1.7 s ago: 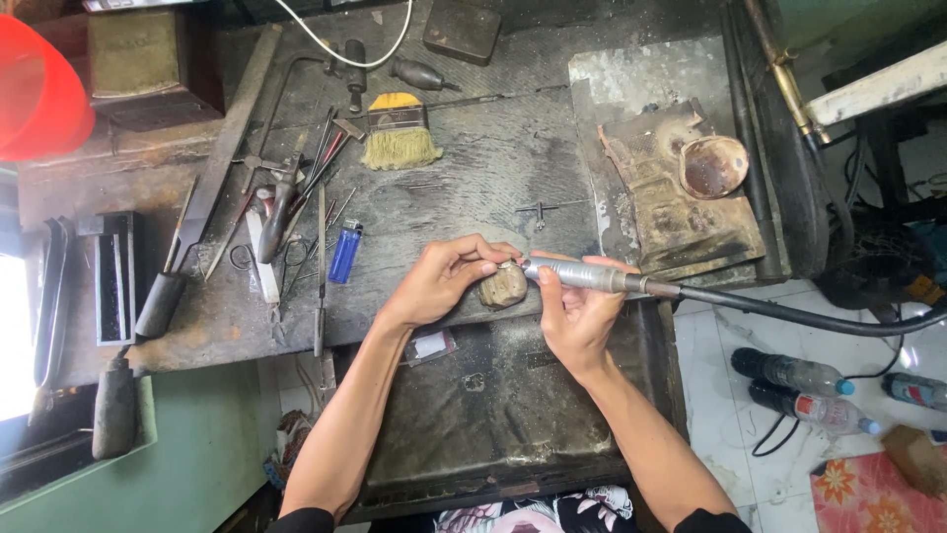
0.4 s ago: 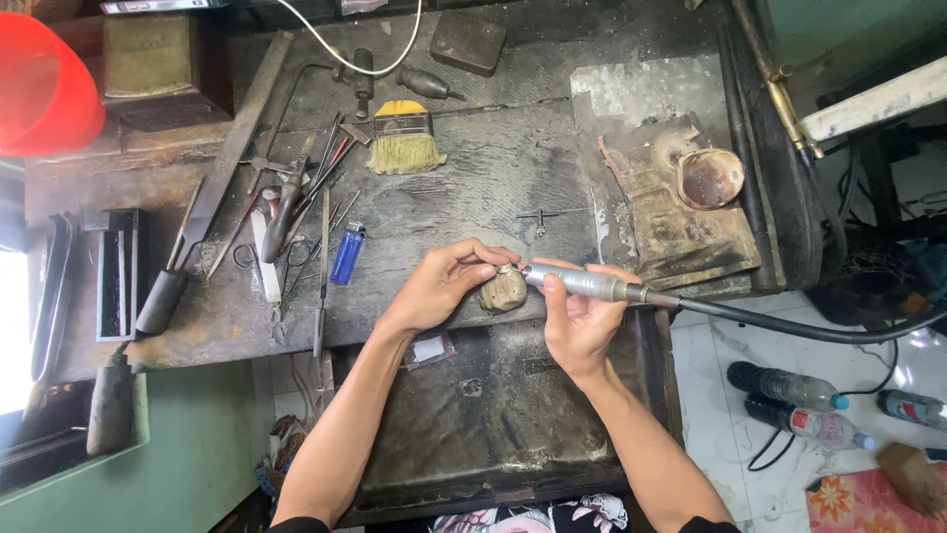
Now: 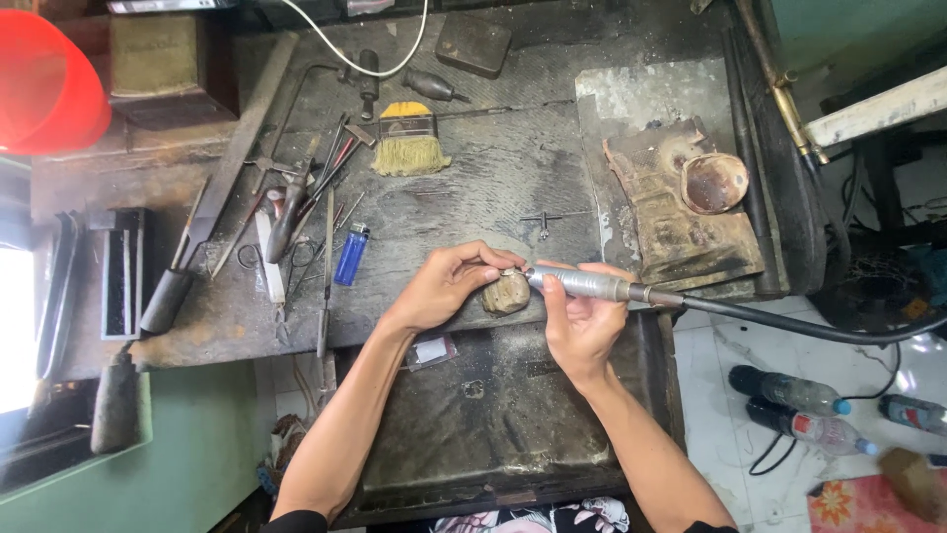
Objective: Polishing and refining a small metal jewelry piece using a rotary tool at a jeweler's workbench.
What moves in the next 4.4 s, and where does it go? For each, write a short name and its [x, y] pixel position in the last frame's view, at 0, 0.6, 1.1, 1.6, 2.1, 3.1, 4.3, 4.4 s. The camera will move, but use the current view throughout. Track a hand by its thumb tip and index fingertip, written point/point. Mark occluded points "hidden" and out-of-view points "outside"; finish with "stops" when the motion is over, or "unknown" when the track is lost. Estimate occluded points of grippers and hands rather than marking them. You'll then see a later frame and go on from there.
small silver ring: [509, 271] [507, 271] [508, 271] [510, 269] [511, 270] [514, 272] [495, 253] [495, 254]
left hand: [498, 273]/[512, 266] [497, 272]/[509, 265] [497, 273]/[509, 266] [498, 270]/[510, 265] [498, 272]/[509, 266] [501, 271]/[509, 269] [478, 243]/[495, 240] [479, 243]/[494, 240]
right hand: [549, 277]/[581, 269] [553, 279]/[583, 273] [548, 276]/[578, 270] [547, 276]/[577, 267] [541, 275]/[562, 267] [546, 281]/[556, 269] [554, 280]/[567, 272] [555, 281]/[569, 272]

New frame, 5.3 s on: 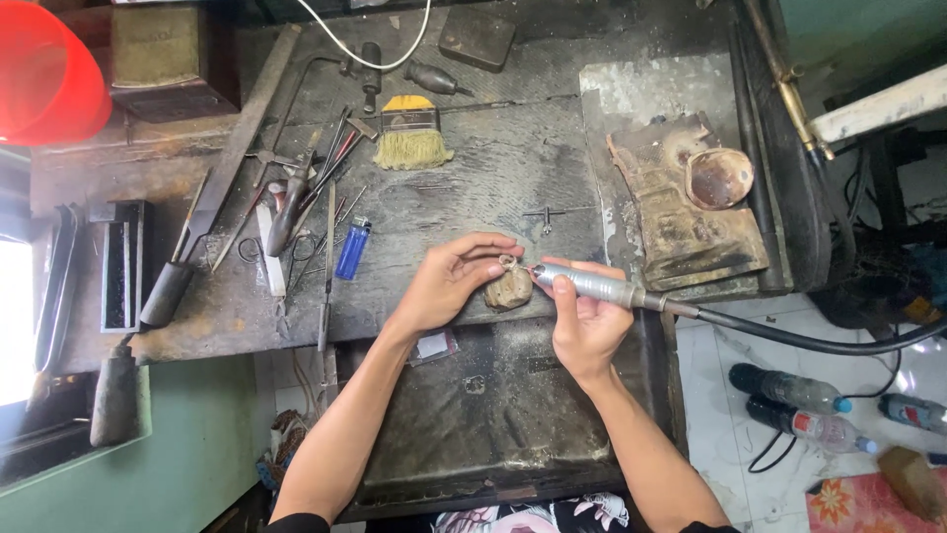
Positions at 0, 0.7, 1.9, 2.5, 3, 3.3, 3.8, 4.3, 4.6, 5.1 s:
silver rotary tool handpiece: [590, 284] [587, 287] [582, 288] [576, 289] [686, 316] [651, 303] [603, 309] [580, 301] [588, 281] [595, 253]
left hand: [503, 269]/[512, 238] [500, 272]/[513, 255] [503, 275]/[511, 269] [504, 276]/[514, 270] [498, 270]/[513, 263] [496, 267]/[510, 249] [476, 240]/[491, 235] [493, 260]/[501, 244] [496, 269]/[507, 240] [501, 275]/[504, 266]
right hand: [558, 277]/[569, 268] [551, 278]/[565, 269] [531, 282]/[548, 269] [527, 283]/[536, 271] [641, 295]/[649, 288] [610, 290]/[624, 279] [558, 315]/[605, 254] [546, 330]/[568, 260] [628, 252]/[619, 246] [642, 211]/[608, 244]

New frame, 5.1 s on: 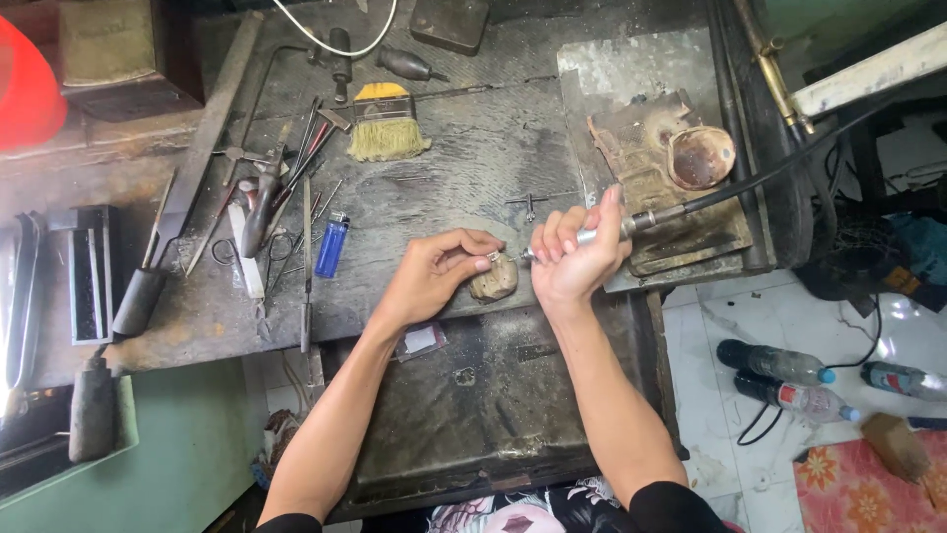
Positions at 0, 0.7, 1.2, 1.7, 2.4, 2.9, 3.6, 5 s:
silver rotary tool handpiece: [582, 238] [569, 240] [565, 242] [564, 242] [569, 252] [563, 256] [556, 254] [555, 258]
right hand: [627, 194]/[594, 229] [589, 199]/[586, 229] [571, 201]/[569, 236] [560, 215]/[568, 242] [572, 221]/[578, 251] [566, 223]/[567, 254] [550, 228]/[559, 254] [553, 229]/[559, 257]

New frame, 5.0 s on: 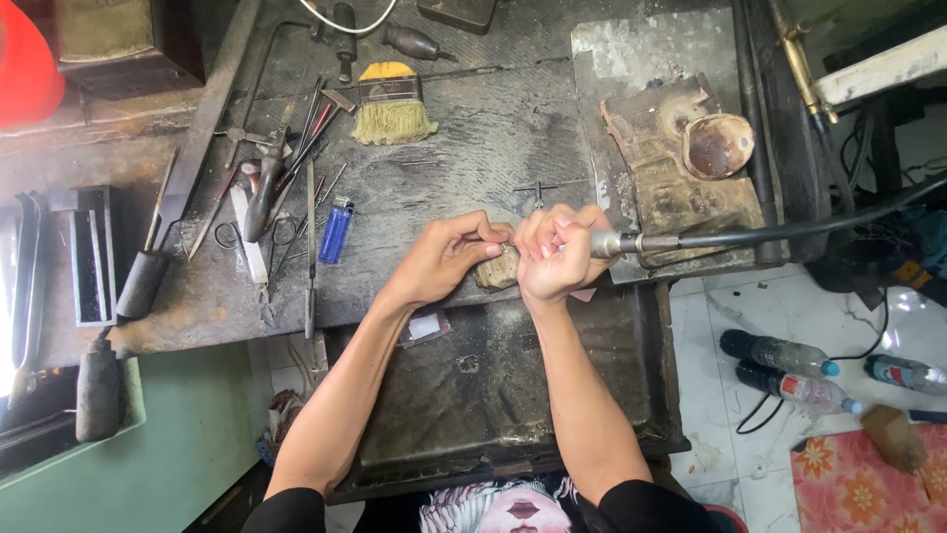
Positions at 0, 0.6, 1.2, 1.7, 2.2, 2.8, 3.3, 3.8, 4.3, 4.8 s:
silver rotary tool handpiece: [564, 246] [562, 243] [566, 249] [560, 251] [576, 251] [602, 231] [582, 233] stops
small silver ring: [503, 246] [503, 247] [501, 246] [504, 249] [502, 247] [485, 221] stops
left hand: [496, 248]/[492, 248] [496, 248]/[490, 250] [493, 249]/[495, 243] [496, 251]/[494, 251] [495, 250]/[497, 247] [477, 225]/[482, 195] [476, 223]/[481, 208] [487, 237]/[489, 200] [481, 229]/[489, 206] [489, 242]/[491, 209]
right hand: [562, 216]/[568, 245] [560, 218]/[567, 246] [566, 221]/[569, 249] [557, 222]/[564, 249] [573, 223]/[574, 250] [663, 191]/[605, 204] [665, 200]/[593, 214] [659, 197]/[591, 202] [653, 197]/[592, 199] [649, 196]/[593, 199]

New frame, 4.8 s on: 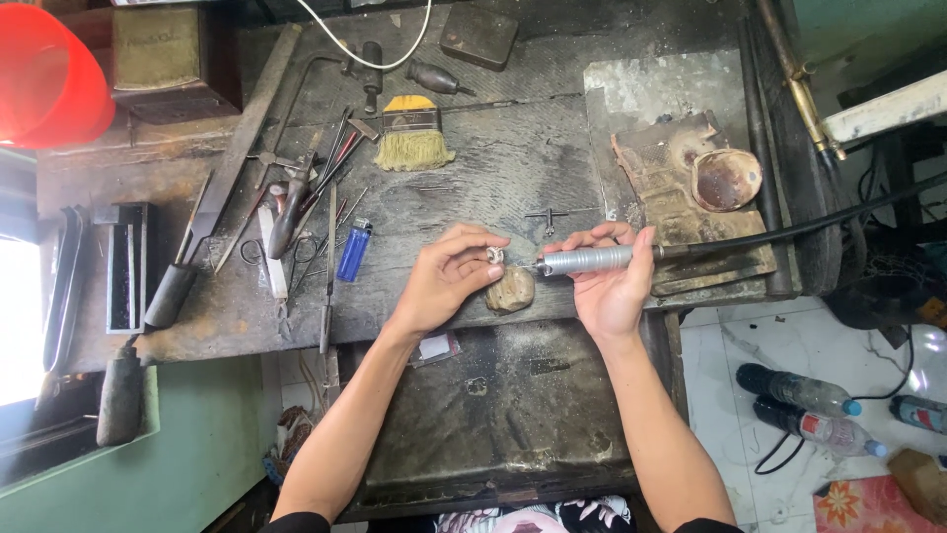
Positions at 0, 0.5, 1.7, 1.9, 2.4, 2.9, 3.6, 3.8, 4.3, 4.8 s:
left hand: [500, 270]/[503, 238] [501, 266]/[494, 259] [504, 280]/[502, 266] [504, 279]/[502, 267] [503, 283]/[499, 273] [503, 279]/[495, 270] [499, 277]/[499, 266] [502, 279]/[500, 269] [500, 272]/[493, 243] [496, 267]/[496, 251]
right hand: [657, 229]/[602, 231] [658, 227]/[603, 230] [655, 230]/[601, 233] [650, 229]/[600, 233] [636, 227]/[598, 231] [633, 227]/[599, 229] [590, 246]/[600, 227] [579, 253]/[603, 216] [588, 235]/[620, 209] [603, 238]/[628, 222]

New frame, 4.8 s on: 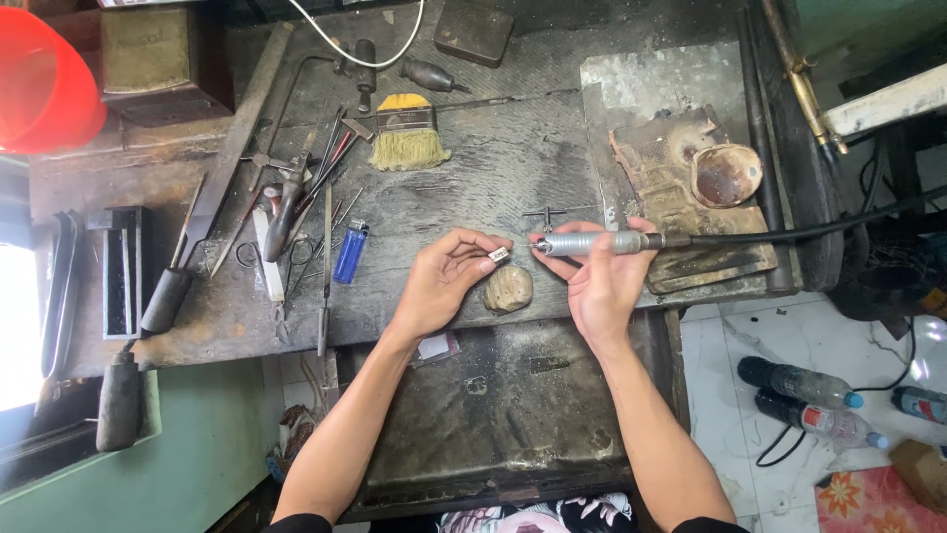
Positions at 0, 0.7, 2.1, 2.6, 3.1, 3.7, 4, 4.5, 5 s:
silver rotary tool handpiece: [593, 243] [592, 243] [591, 244] [591, 244] [591, 245] [590, 249] [591, 255] [584, 264] [586, 277]
left hand: [496, 263]/[496, 247] [503, 273]/[498, 239] [505, 277]/[499, 239] [507, 281]/[500, 240] [507, 284]/[502, 252] [507, 279]/[508, 245] [506, 279]/[505, 262] [501, 271]/[500, 256] [494, 259]/[499, 252]
right hand: [605, 233]/[630, 217] [574, 240]/[626, 216] [573, 241]/[621, 218] [574, 241]/[621, 219] [572, 243]/[620, 220] [576, 242]/[624, 223] [575, 246]/[630, 228] [562, 257]/[620, 246] [563, 271]/[621, 267]

